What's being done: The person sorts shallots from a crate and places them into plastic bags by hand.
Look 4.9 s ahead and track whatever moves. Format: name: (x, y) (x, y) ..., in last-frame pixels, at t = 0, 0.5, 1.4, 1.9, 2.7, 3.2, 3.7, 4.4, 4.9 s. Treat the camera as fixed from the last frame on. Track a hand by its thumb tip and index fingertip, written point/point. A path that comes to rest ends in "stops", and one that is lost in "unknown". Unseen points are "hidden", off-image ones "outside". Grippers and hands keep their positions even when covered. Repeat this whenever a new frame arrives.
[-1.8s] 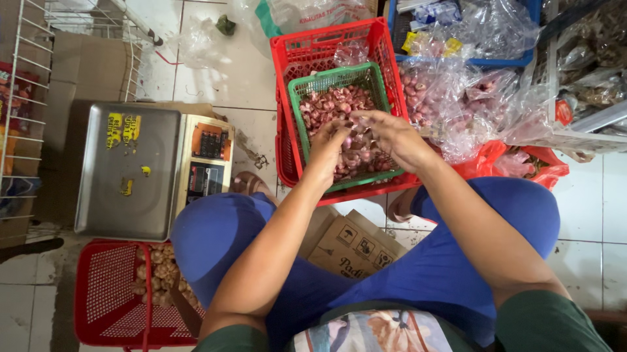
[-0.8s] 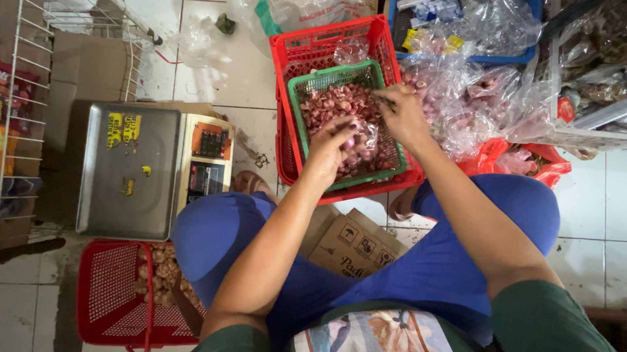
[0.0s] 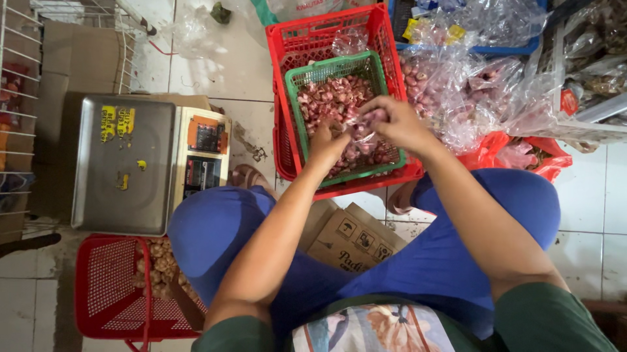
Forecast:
clear plastic bag of shallots: (362, 139) (356, 138) (339, 118) (338, 125) (335, 126) (337, 128) stops
left hand: (349, 132)/(342, 130) (344, 126)/(346, 126) (322, 112)/(322, 113) (323, 115)/(323, 118) (323, 113)/(322, 118) (323, 114)/(322, 118) (325, 115)/(323, 109) (325, 112)/(324, 117) (324, 114)/(319, 107)
right hand: (371, 126)/(361, 114) (360, 133)/(352, 114) (362, 131)/(363, 128) (358, 156)/(357, 146) (368, 130)/(361, 128) (353, 156)/(355, 141) (363, 133)/(363, 137) (367, 122)/(364, 124) (351, 163)/(347, 152)

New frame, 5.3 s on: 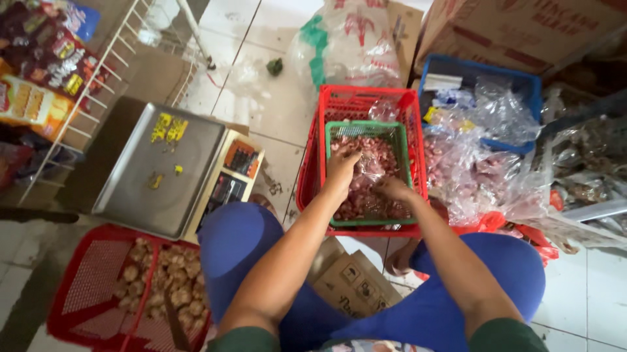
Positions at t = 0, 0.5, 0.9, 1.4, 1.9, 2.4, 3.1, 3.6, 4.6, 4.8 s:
clear plastic bag of shallots: (367, 171) (391, 171) (407, 173) (404, 174) (404, 166) (405, 179) (407, 186) (401, 219) (484, 177) (438, 183)
handful of shallots: hidden (420, 151) (453, 151) (431, 152) hidden hidden hidden hidden hidden hidden
left hand: (360, 153)/(359, 152) (389, 141)/(390, 147) (402, 150)/(398, 156) (399, 152)/(396, 157) (394, 151)/(394, 155) (406, 159)/(403, 161) (412, 216)/(409, 204) (406, 214)/(409, 217) (415, 213)/(416, 186) (428, 199)/(427, 173)
right hand: (371, 187)/(372, 189) (415, 150)/(413, 140) (473, 123)/(468, 151) (449, 131)/(439, 145) (444, 130)/(433, 155) (397, 190)/(399, 161) (418, 184)/(416, 176) (470, 184)/(475, 159) (506, 154)/(501, 152) (483, 153)/(475, 154)

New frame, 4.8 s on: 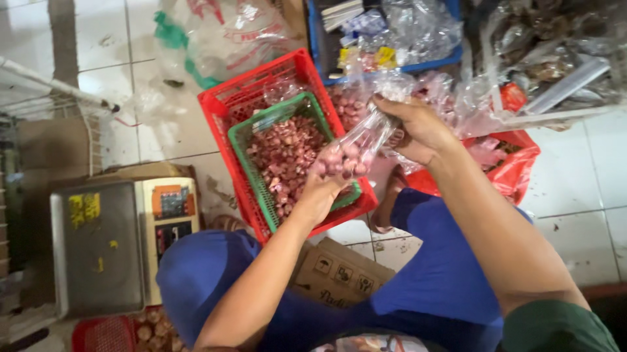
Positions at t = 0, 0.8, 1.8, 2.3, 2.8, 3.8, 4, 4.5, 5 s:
clear plastic bag of shallots: (351, 153) (335, 127) (352, 96) stops
crumpled clear plastic bag: (280, 91) (280, 91) (280, 91) (280, 91) (280, 91) (277, 121) (290, 124) (302, 159) (289, 165)
left hand: (347, 174)/(341, 141) (298, 171)/(292, 158) (314, 190)/(309, 179) (312, 192)/(305, 181) (299, 184)/(289, 164) (247, 142)/(272, 135) (252, 149)/(261, 145) (280, 162)/(284, 157) (245, 152)/(250, 150)
right hand: (381, 101)/(374, 104) (357, 88)/(354, 85) (381, 65)/(379, 59) (376, 75)/(379, 64) (301, 103)/(300, 81) (293, 76)/(293, 74) (329, 101)/(325, 90) (331, 152)/(320, 155) (314, 157)/(312, 154)

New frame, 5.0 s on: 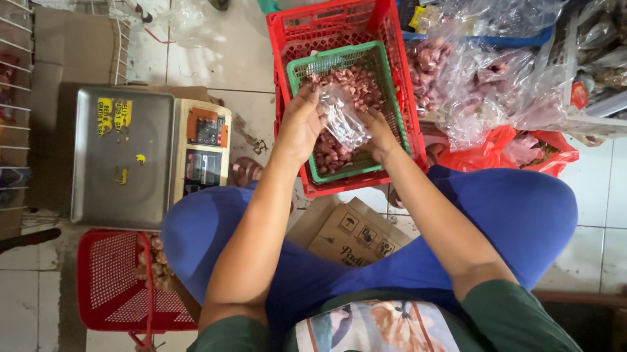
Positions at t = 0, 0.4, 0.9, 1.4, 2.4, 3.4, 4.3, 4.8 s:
crumpled clear plastic bag: (343, 115) (336, 66) (292, 73) (258, 57) (335, 97) (332, 101) (331, 96) (328, 95)
left hand: (314, 87)/(319, 86) (271, 77)/(263, 68) (282, 63)/(282, 58) (265, 72)/(236, 45) (346, 119)/(339, 99) (345, 113)/(349, 108) (330, 107)/(339, 101) (332, 115)/(335, 106)
right hand: (363, 115)/(359, 112) (371, 58)/(370, 56) (308, 90)/(298, 83) (351, 138)/(344, 127) (354, 118)/(357, 119) (356, 124)/(356, 117) (348, 126)/(354, 110) (348, 125)/(355, 101)

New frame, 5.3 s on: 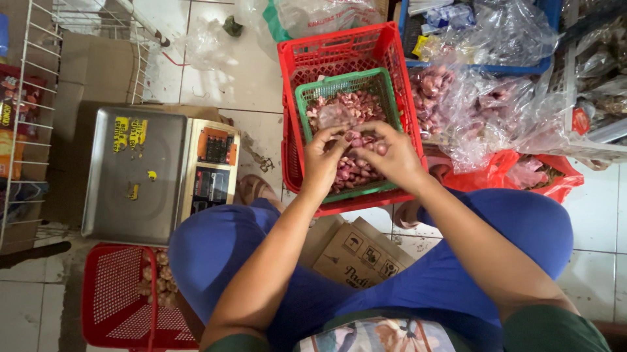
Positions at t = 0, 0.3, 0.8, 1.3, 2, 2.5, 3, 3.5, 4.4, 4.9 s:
crumpled clear plastic bag: (335, 117) (341, 114) (347, 119) (347, 116) (361, 163) (361, 165) (357, 163) (362, 152) (356, 129) (352, 128)
left hand: (349, 137)/(348, 128) (357, 144)/(355, 123) (360, 146)/(358, 133) (361, 148)/(358, 125) (358, 153)/(360, 136) (357, 153)/(354, 134) (353, 150)/(353, 137) (357, 149)/(355, 134) (351, 142)/(355, 137) (353, 143)/(358, 142)
right hand: (357, 152)/(357, 129) (365, 140)/(363, 128) (373, 132)/(376, 125) (372, 140)/(364, 127) (370, 143)/(370, 136) (370, 149)/(358, 135) (372, 143)/(367, 135) (384, 131)/(380, 125) (361, 146)/(360, 132) (369, 134)/(372, 141)

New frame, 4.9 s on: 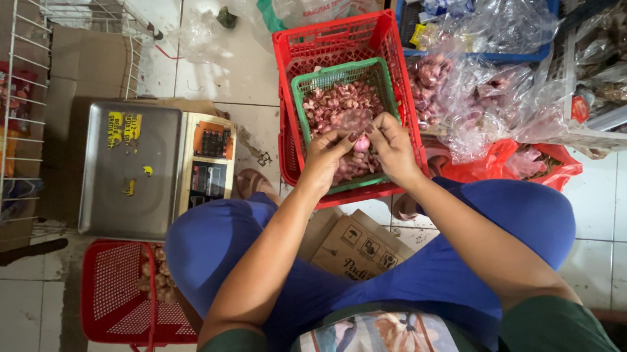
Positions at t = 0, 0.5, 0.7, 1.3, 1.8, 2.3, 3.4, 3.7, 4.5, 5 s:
crumpled clear plastic bag: (351, 122) (349, 115) (350, 115) (354, 113) (348, 105) (354, 108) (361, 110) (362, 147) (361, 105) (359, 107)
small bunch of pink shallots: (362, 143) (356, 135) (362, 138) (364, 138) (359, 129) (366, 126) (360, 131) (361, 137) (357, 129) (359, 130)
left hand: (353, 137)/(357, 136) (344, 133)/(348, 128) (346, 135)/(350, 132) (361, 138)/(361, 127) (349, 135)/(352, 122) (351, 132)/(352, 120) (361, 135)/(358, 119) (356, 134)/(364, 129) (352, 132)/(359, 120) (355, 133)/(357, 124)
right hand: (368, 129)/(372, 135) (377, 130)/(373, 118) (357, 142)/(356, 124) (372, 125)/(374, 131) (390, 127)/(390, 121) (363, 135)/(371, 117) (373, 137)/(376, 131) (380, 145)/(380, 135) (374, 134)/(371, 120) (369, 134)/(368, 126)

